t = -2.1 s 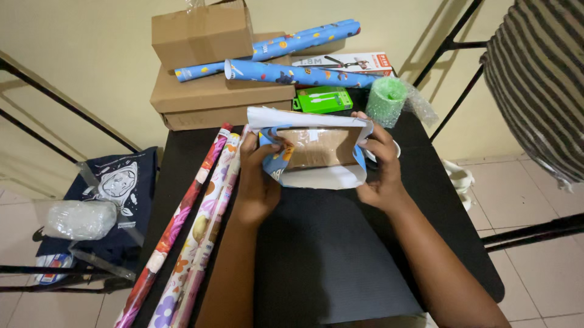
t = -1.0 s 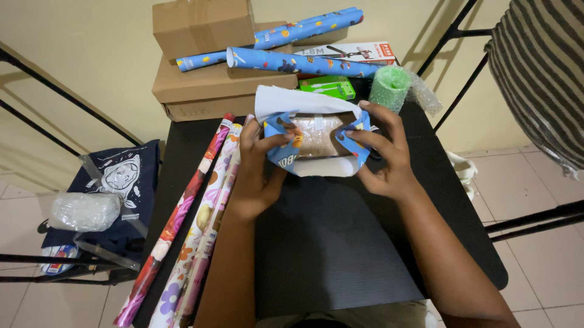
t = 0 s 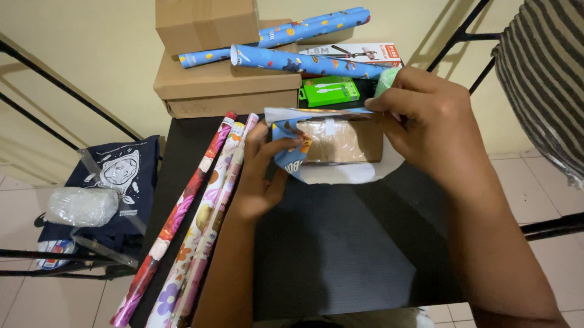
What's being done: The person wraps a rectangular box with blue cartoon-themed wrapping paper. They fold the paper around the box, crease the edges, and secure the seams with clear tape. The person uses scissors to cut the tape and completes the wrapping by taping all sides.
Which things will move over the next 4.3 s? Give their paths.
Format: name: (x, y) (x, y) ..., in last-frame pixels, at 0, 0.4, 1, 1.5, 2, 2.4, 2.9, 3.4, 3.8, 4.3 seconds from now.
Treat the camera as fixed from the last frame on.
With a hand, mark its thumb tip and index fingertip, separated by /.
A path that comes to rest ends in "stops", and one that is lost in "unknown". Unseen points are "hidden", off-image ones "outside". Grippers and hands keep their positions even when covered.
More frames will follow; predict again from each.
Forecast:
box in blue cartoon wrapping paper: (333, 146) (324, 152) (321, 132) (313, 131) (317, 135) (320, 138) (326, 143) (319, 134) (318, 142) (318, 145)
left hand: (284, 164)/(293, 141) (284, 166)/(293, 142) (283, 152)/(284, 130) (288, 153)/(285, 131) (283, 159)/(282, 133) (286, 166)/(282, 137) (294, 167)/(291, 139) (280, 160)/(282, 133) (293, 162)/(288, 137) (292, 169)/(280, 141)
right hand: (377, 113)/(371, 100) (340, 127)/(321, 99) (366, 169)/(379, 124) (355, 154)/(359, 131) (368, 124)/(365, 104) (377, 129)/(374, 100) (376, 122)/(374, 116) (360, 163)/(373, 123) (357, 156)/(364, 138) (368, 136)/(383, 96)

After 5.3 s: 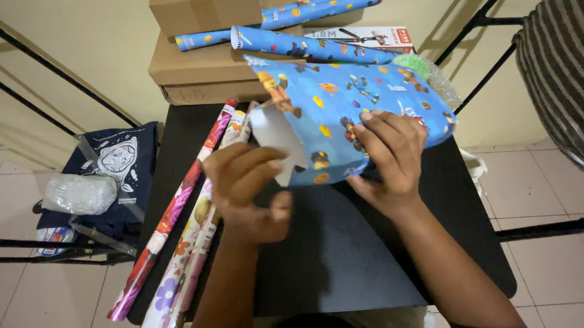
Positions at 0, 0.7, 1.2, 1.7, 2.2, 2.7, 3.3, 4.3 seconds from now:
box in blue cartoon wrapping paper: (351, 117) (369, 120) (369, 122) (367, 123) (371, 122) (362, 124) (350, 134) (348, 133)
left hand: (286, 188)/(274, 165) (300, 151)/(304, 138) (314, 163)/(310, 141) (305, 154)/(308, 146) (297, 153)/(300, 148) (290, 152)/(289, 141) (304, 162)/(300, 146) (318, 164)/(323, 154)
right hand: (343, 166)/(358, 130) (339, 153)/(333, 128) (338, 156)/(333, 129) (340, 161)/(331, 131) (336, 164)/(338, 131) (331, 163)/(343, 132) (324, 174)/(337, 138) (329, 177)/(339, 138)

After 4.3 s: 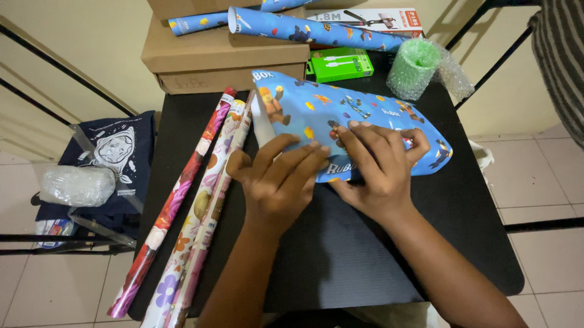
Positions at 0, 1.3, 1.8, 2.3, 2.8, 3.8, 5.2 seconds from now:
box in blue cartoon wrapping paper: (351, 126) (364, 125) (357, 124) (364, 117) (363, 124) (336, 135) (336, 140)
left hand: (319, 159)/(325, 148) (319, 160)/(329, 154) (324, 163)/(333, 157) (320, 163)/(321, 155) (300, 162)/(315, 151) (325, 183)/(319, 169) (324, 175)/(317, 163)
right hand: (330, 172)/(342, 131) (329, 173)/(343, 134) (335, 170)/(356, 129) (339, 163)/(362, 128) (338, 173)/(349, 133) (345, 172)/(370, 146) (342, 179)/(352, 164)

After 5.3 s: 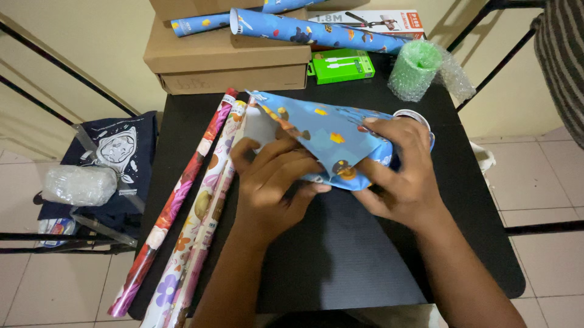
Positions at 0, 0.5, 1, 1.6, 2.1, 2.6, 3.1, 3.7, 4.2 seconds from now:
box in blue cartoon wrapping paper: (336, 141) (340, 136) (341, 141) (341, 138) (336, 127) (341, 130) (339, 151) (352, 157) (357, 159)
left hand: (326, 182)/(317, 166) (329, 166)/(318, 152) (322, 160)/(320, 153) (320, 163)/(327, 148) (339, 170)/(326, 156) (308, 167)/(274, 140) (308, 169)/(254, 131) (318, 175)/(310, 151) (315, 196)/(305, 149)
right hand: (347, 182)/(360, 162) (347, 177)/(367, 154) (345, 182)/(372, 143) (344, 180)/(356, 152) (350, 172)/(412, 139) (360, 174)/(442, 133) (371, 177)/(435, 155) (392, 183)/(409, 145) (407, 186)/(422, 136)

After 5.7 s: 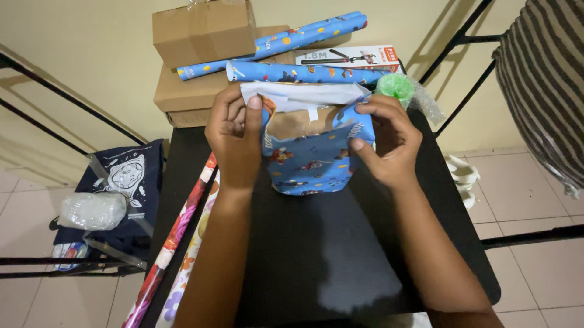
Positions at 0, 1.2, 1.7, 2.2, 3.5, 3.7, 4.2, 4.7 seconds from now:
box in blue cartoon wrapping paper: (310, 138) (321, 137) (322, 140) (320, 140) (324, 136) (324, 134) (326, 135) (322, 146)
left hand: (257, 99)/(251, 84) (295, 153)/(266, 114) (296, 160)/(270, 119) (288, 154)/(256, 122) (302, 158)/(288, 129) (295, 154)/(285, 135) (296, 153)/(283, 143) (287, 153)/(280, 142)
right hand: (352, 139)/(361, 108) (358, 139)/(370, 110) (366, 145)/(392, 113) (368, 144)/(391, 110) (359, 139)/(367, 132) (359, 147)/(371, 143) (383, 122)/(392, 94) (362, 132)/(359, 121)

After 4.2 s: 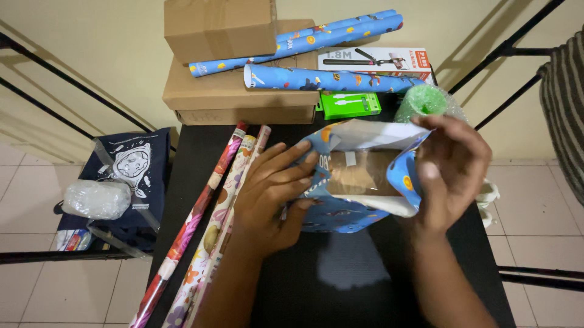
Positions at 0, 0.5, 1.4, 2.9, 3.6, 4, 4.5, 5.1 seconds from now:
box in blue cartoon wrapping paper: (356, 176) (349, 184) (346, 192) (325, 153) (323, 155) (331, 162) (334, 167) (337, 172)
left hand: (319, 192)/(306, 182) (309, 194)/(303, 182) (313, 170)/(320, 152) (350, 199)/(329, 155) (354, 176)/(345, 176) (367, 188)/(356, 175) (374, 202)/(366, 179) (381, 210)/(376, 181)
right hand: (427, 170)/(439, 134) (394, 165)/(393, 155) (387, 166)/(379, 151) (406, 178)/(413, 151) (396, 181)/(403, 170) (390, 186)/(425, 155) (399, 190)/(405, 163) (411, 170)/(411, 155)

